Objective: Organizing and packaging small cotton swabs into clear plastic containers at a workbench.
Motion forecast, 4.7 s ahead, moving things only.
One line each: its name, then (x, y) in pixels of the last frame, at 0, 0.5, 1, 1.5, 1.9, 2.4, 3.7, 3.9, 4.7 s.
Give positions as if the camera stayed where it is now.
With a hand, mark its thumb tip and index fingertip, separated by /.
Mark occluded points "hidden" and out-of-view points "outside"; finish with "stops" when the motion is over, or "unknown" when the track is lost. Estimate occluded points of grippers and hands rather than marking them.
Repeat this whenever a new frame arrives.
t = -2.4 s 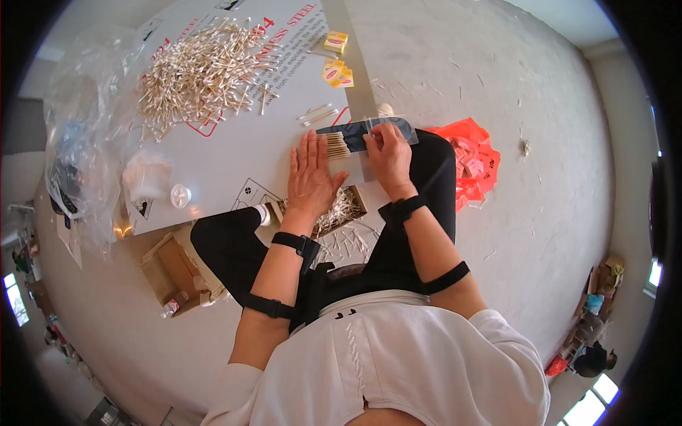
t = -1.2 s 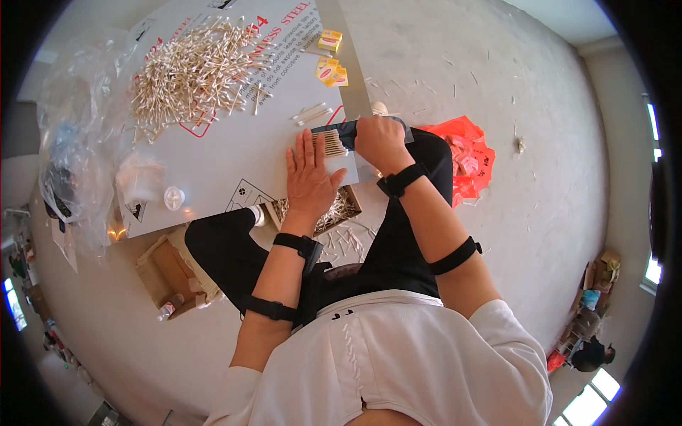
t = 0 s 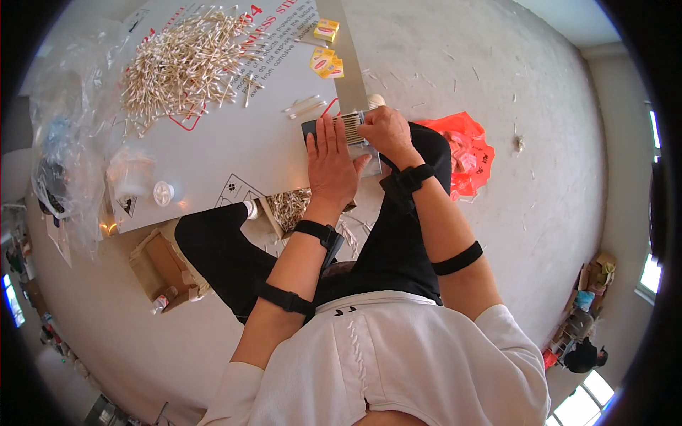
row of cotton swabs: (348, 129) (349, 129) (359, 127) (354, 127) (355, 128) (363, 129) (355, 132) stops
yellow paper label: (323, 66) (323, 66) (323, 66) (323, 66) (323, 66) (323, 66) (323, 66) (310, 68) (318, 92)
left hand: (366, 156)/(337, 118) (369, 159)/(343, 121) (327, 132)/(303, 110) (331, 117)/(313, 97) (336, 109)/(321, 87) (375, 156)/(361, 112) (315, 90)/(306, 78) (306, 77)/(293, 65) (313, 92)/(312, 98)
right hand: (362, 129)/(367, 131) (358, 129)/(365, 131) (388, 143)/(387, 157) (377, 126)/(372, 130) (369, 125)/(366, 127) (375, 129)/(370, 137) (372, 121)/(368, 123) stops

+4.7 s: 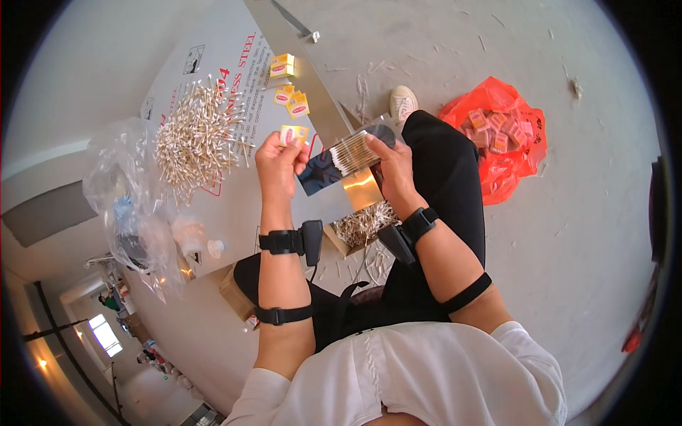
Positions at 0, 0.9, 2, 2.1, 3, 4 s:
yellow paper label: (294, 136) (342, 162) (353, 158) stops
left hand: (296, 133)/(298, 139) (335, 159)/(334, 181) (355, 177)/(317, 151) (357, 178)/(317, 152) (368, 175)/(329, 143) unknown

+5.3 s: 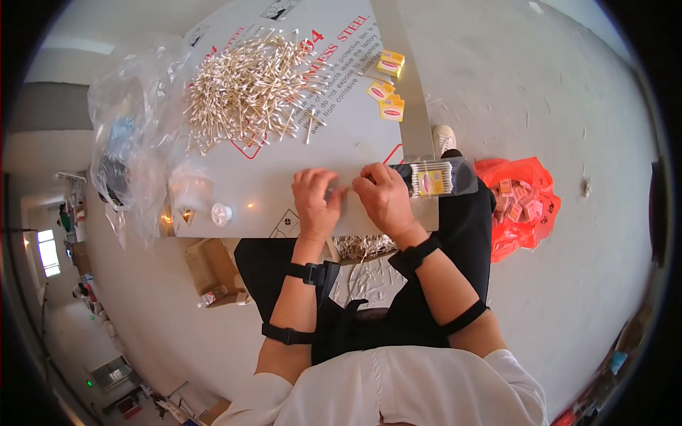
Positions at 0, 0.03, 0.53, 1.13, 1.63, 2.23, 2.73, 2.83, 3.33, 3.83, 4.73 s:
bunch of cotton swabs: (344, 189) (344, 189) (339, 189) (341, 188) (337, 188) (336, 189) (335, 177) (335, 178) (347, 175) (350, 172) (353, 185)
left hand: (336, 182)/(331, 175) (334, 179)/(327, 172) (285, 126)/(271, 130) (317, 166)/(312, 156) (329, 138)/(327, 135) (311, 154)/(304, 157) (309, 162)/(303, 168) (310, 154)/(306, 158) (335, 171)/(333, 165) (355, 191)/(331, 154) (364, 206)/(340, 167)
right hand: (362, 188)/(359, 181) (362, 191)/(359, 184) (359, 191)/(358, 185) (362, 192)/(360, 186) (358, 192)/(358, 187) (358, 190)/(358, 186) (348, 189)/(348, 147) (350, 194)/(347, 155) (354, 187)/(357, 159) (372, 167)/(363, 150) (361, 167)/(363, 165)

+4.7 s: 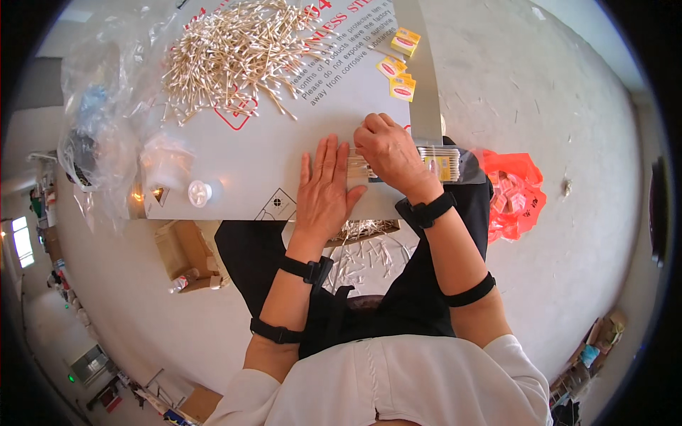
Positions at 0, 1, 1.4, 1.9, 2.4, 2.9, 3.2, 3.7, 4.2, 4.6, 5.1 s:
left hand: (363, 188)/(342, 144) (371, 168)/(347, 125) (373, 188)/(352, 143) (279, 101)/(268, 104) (329, 130)/(327, 130) (329, 135)/(325, 133) (346, 148)/(350, 143) (324, 144)/(328, 118) (300, 163)/(298, 136) (315, 158)/(315, 126) (310, 153)/(319, 120)
right hand: (365, 146)/(368, 144) (405, 131)/(392, 113) (395, 144)/(383, 126) (393, 145)/(382, 127) (396, 142)/(384, 125) (400, 144)/(388, 125) (402, 144)/(391, 124) (389, 147)/(382, 127) (415, 144)/(398, 125) (406, 150)/(396, 129) (389, 148)/(382, 126)

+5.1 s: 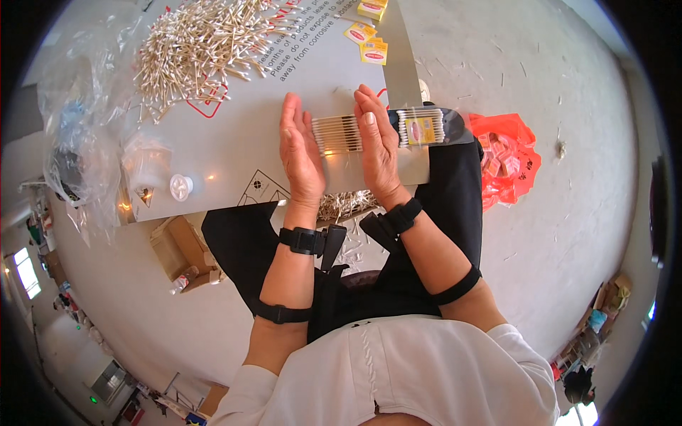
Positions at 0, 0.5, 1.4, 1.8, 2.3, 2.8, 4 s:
left hand: (281, 128)/(290, 95) (333, 159)/(312, 122) (331, 145)/(333, 134) (339, 137)/(340, 135) (336, 138)/(337, 134) (336, 135)/(335, 135) (303, 123)/(298, 93)
right hand: (365, 114)/(356, 94) (378, 156)/(373, 152) (364, 146)/(362, 138) (363, 151)/(361, 146) (362, 139)/(364, 136) (365, 144)/(371, 142) (369, 115)/(364, 92)

